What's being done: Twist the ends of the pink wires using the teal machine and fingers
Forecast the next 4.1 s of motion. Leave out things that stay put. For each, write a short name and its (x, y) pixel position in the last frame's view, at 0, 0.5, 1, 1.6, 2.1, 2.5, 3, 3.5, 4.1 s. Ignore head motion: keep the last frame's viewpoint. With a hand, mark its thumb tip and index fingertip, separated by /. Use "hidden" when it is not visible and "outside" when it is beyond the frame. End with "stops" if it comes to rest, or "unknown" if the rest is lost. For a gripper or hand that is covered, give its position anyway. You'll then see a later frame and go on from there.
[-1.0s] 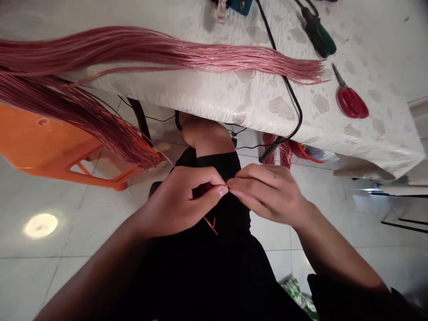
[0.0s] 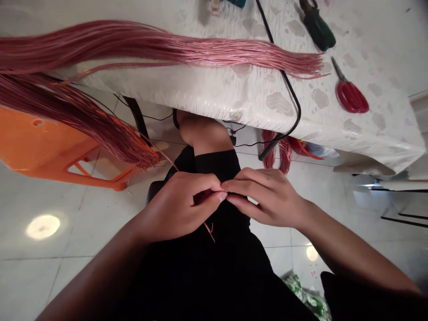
left hand: (220, 191)/(217, 201) (220, 194)/(216, 206) (218, 199)/(213, 211) (218, 196)/(217, 209) (219, 194)/(219, 202) (214, 191)/(214, 198) (216, 196)/(217, 205) (212, 194)/(213, 202) (214, 198)/(214, 209)
right hand: (234, 196)/(226, 191) (231, 193)/(228, 197) (228, 198)/(231, 201) (230, 195)/(230, 201) (230, 194)/(236, 199) (234, 184)/(234, 180) (231, 195)/(236, 204) (235, 189)/(233, 186) (229, 199)/(236, 208)

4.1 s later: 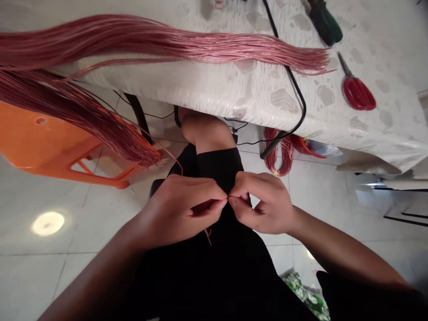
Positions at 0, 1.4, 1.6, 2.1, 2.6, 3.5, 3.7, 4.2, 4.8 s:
pink wire with split ends: (181, 168) (177, 164) (175, 163) (175, 164) (175, 165) (174, 164) (174, 164) (171, 160) (172, 161)
left hand: (217, 196)/(216, 208) (212, 190)/(213, 200) (207, 187)/(210, 195) (208, 189)/(213, 194) (205, 187)/(207, 197) (206, 187)/(210, 194) (207, 187)/(211, 193) (203, 184)/(210, 188) (205, 184)/(212, 187)
right hand: (232, 197)/(239, 207) (223, 192)/(231, 195) (229, 175)/(234, 180) (222, 190)/(222, 194) (229, 183)/(237, 189) (227, 177)/(229, 183) (220, 189)/(223, 189) (229, 181)/(228, 182) (222, 190)/(220, 187)

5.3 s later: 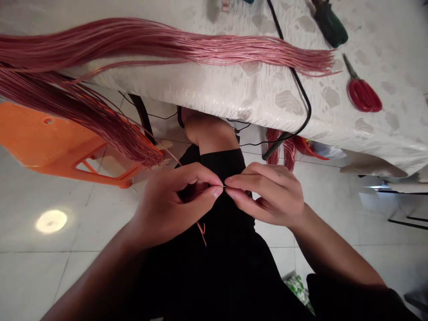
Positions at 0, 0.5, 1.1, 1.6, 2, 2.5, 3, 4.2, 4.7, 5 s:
left hand: (212, 186)/(219, 189) (213, 186)/(218, 189) (214, 186)/(222, 188) (216, 185)/(221, 189) (215, 186)/(224, 190) (222, 192)/(222, 203) (222, 191)/(225, 199) (218, 189)/(225, 193) (223, 194)/(224, 202) (219, 187)/(224, 191)
right hand: (229, 190)/(227, 187) (231, 187)/(232, 193) (233, 188)/(235, 194) (231, 189)/(228, 188) (236, 186)/(236, 196) (233, 194)/(235, 196) (234, 192)/(238, 195) (235, 190)/(236, 197) (234, 193)/(234, 196) (236, 184)/(238, 185)

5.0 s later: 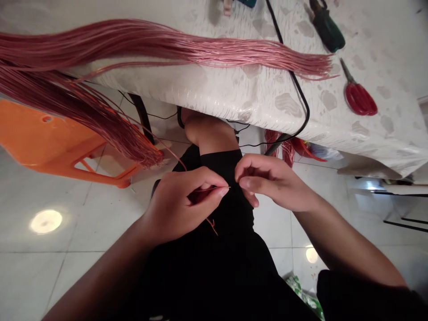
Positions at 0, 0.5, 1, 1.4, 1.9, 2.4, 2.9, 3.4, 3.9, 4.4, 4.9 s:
pink wire with split ends: (184, 166) (178, 161) (180, 163) (184, 167) (184, 168) (185, 167) (187, 166) (177, 152) (172, 145) (172, 150) (171, 151)
left hand: (220, 187)/(224, 191) (216, 182)/(221, 188) (218, 185)/(221, 190) (220, 188)/(224, 192) (226, 190)/(224, 199) (228, 194)/(226, 201) (226, 194)/(231, 195) (213, 174)/(221, 174) (212, 165)/(221, 164) (218, 168)/(229, 163) (217, 175)/(228, 166)
right hand: (236, 184)/(238, 185) (230, 187)/(225, 185) (234, 188)/(230, 193) (235, 188)/(238, 195) (236, 191)/(234, 193) (235, 192)/(237, 193) (240, 188)/(243, 188) (222, 183)/(221, 180) (195, 188)/(196, 184) (197, 187)/(192, 192) (209, 178)/(209, 197)

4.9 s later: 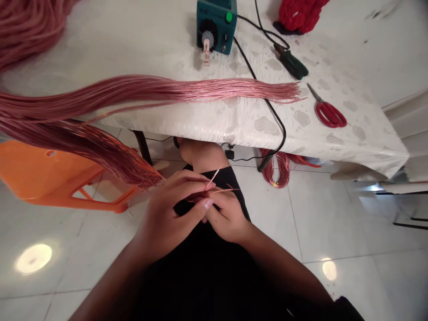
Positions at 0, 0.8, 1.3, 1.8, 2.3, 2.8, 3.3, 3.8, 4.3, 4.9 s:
pink wire with split ends: (165, 179) (169, 181) (174, 179) (167, 162) (171, 166) (177, 168) hidden hidden hidden hidden
left hand: (207, 196)/(216, 187) (211, 197)/(222, 197) (211, 195)/(221, 196) (167, 171)/(175, 188) (166, 176)/(179, 192) (172, 171)/(175, 178) unknown
right hand: (200, 200)/(202, 218) (202, 205)/(202, 223) (207, 203)/(198, 200) (213, 192)/(205, 194) stops

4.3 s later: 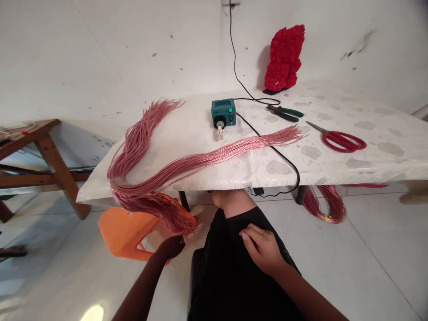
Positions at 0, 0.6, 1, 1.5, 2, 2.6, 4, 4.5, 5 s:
pink wire: hidden hidden (220, 180) (248, 216) (229, 219) (222, 220) (231, 220) (239, 232) (242, 239)
left hand: (193, 239)/(192, 234) (189, 186)/(195, 174) (202, 191)/(210, 185) (241, 219)/(247, 220) (212, 179)/(215, 169) (276, 245)/(284, 242) (227, 225)/(232, 232) (231, 236)/(240, 234) (235, 242)/(237, 244)
right hand: (245, 233)/(240, 239) (245, 233)/(240, 239) (245, 233)/(240, 240) (259, 201)/(246, 207) (248, 219)/(244, 231) (248, 224)/(248, 234) (248, 223)/(258, 246) (248, 225)/(258, 253) (253, 223)/(256, 249)

